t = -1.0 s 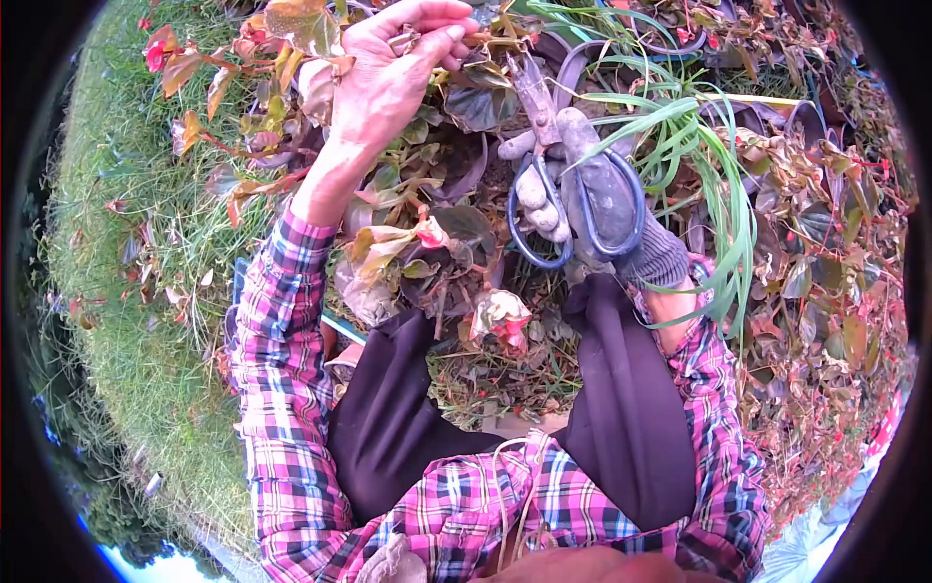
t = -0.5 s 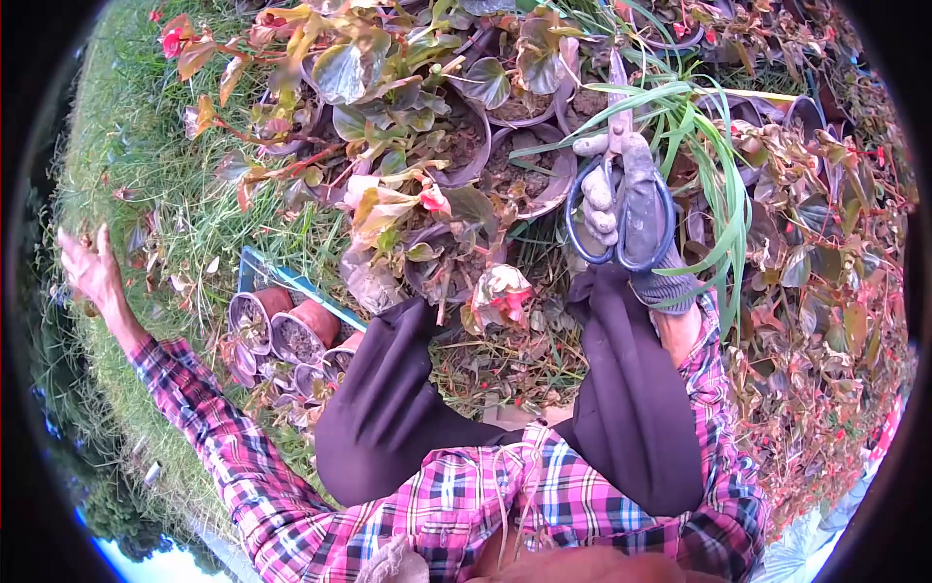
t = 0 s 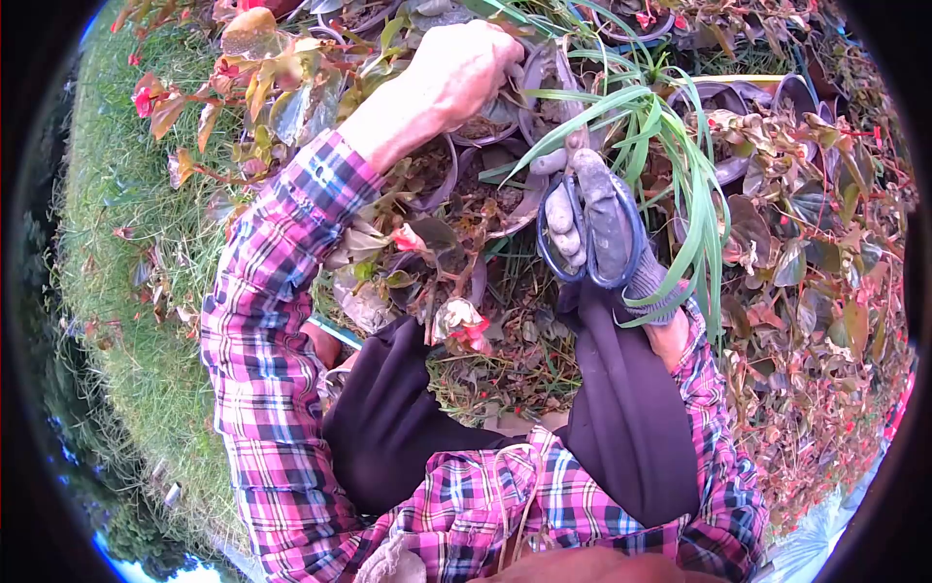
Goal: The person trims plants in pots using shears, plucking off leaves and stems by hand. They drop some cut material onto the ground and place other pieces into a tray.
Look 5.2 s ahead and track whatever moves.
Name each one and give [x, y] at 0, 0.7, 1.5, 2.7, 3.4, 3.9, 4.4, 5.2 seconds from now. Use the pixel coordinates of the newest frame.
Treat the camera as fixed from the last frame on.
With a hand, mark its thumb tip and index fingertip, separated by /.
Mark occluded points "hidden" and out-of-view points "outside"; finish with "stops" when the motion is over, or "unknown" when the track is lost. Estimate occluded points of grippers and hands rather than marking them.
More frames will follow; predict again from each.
metal shears with dark blue handles: [578, 153] [552, 161] [510, 179] [504, 193] [497, 197] [494, 205] [510, 201] [527, 179]
bunch of wilted leaves and stems: hidden [394, 39] hidden hidden hidden hidden [238, 108] hidden
left hand: [500, 68]/[520, 45] [398, 40]/[416, 28] [472, 46]/[473, 40] [470, 39]/[474, 30] [515, 37]/[519, 49] [524, 76]/[530, 61] [207, 105]/[229, 77] [478, 117]/[466, 107]
right hand: [585, 164]/[543, 173] [554, 163]/[523, 187] [502, 181]/[494, 209] [484, 205]/[500, 227] [473, 207]/[483, 222] [470, 217]/[482, 225] [488, 215]/[497, 227] [506, 202]/[507, 195]

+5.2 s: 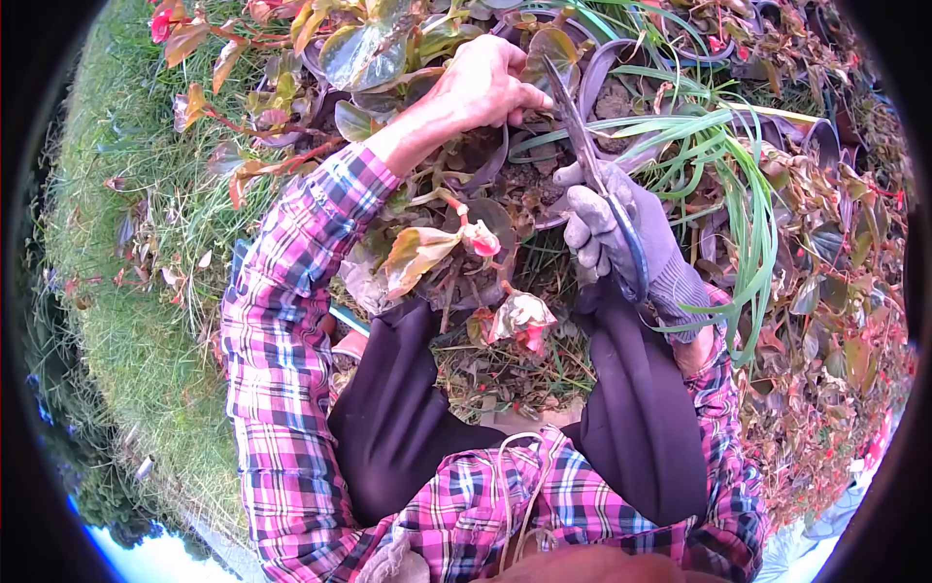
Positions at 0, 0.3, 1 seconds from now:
metal shears with dark blue handles: [596, 175] [620, 148] [610, 169]
left hand: [544, 101]/[530, 88] [523, 111]/[529, 110] [505, 129]/[505, 117]
right hand: [574, 196]/[569, 188] [589, 147]/[593, 158] [591, 181]/[585, 178]

